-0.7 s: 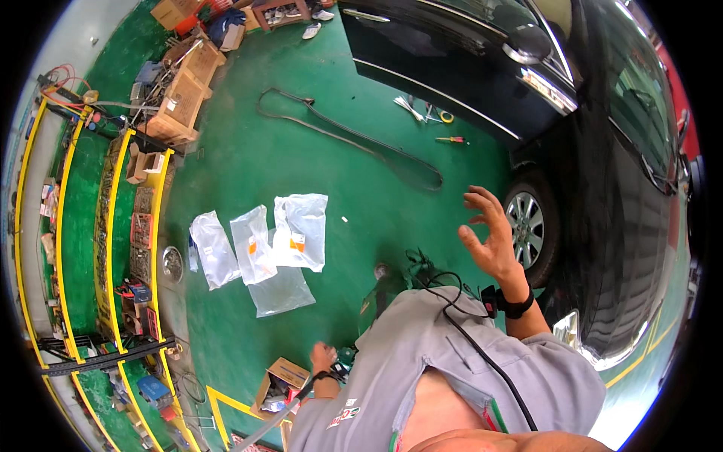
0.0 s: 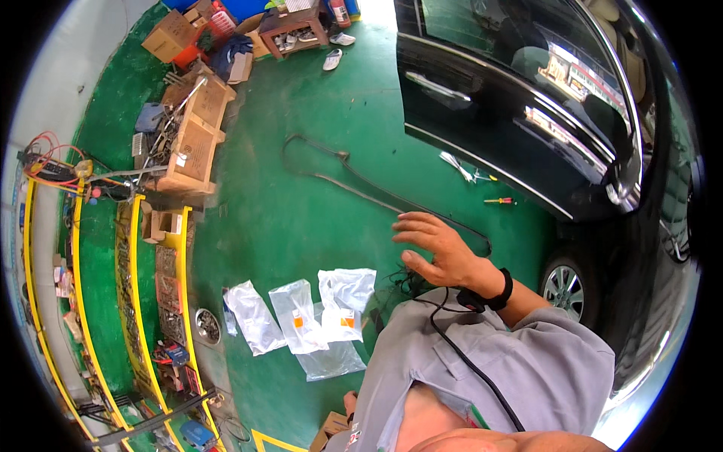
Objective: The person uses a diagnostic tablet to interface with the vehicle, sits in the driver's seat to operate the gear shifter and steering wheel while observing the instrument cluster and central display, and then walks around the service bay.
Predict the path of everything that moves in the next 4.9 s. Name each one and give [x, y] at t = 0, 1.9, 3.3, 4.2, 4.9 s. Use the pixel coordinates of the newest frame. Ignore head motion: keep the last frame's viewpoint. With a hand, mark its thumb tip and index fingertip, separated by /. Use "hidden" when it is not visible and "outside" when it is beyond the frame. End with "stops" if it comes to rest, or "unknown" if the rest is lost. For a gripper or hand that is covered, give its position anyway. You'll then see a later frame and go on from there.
left hand: [360, 393]/[357, 397] [248, 122]/[244, 121] [324, 76]/[322, 77] [357, 58]/[361, 57] [393, 60]/[393, 60]
right hand: [408, 262]/[401, 240] [349, 61]/[354, 59] [354, 159]/[361, 161] [391, 97]/[393, 94] [370, 107]/[373, 106]

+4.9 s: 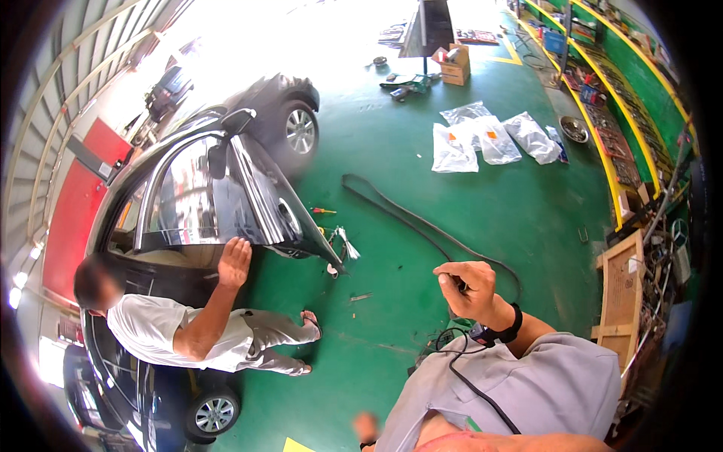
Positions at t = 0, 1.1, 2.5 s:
left hand: [372, 413]/[372, 413] [446, 406]/[449, 405] [508, 368]/[510, 367]
right hand: [443, 274]/[441, 272] [488, 206]/[480, 206] [378, 227]/[359, 231]

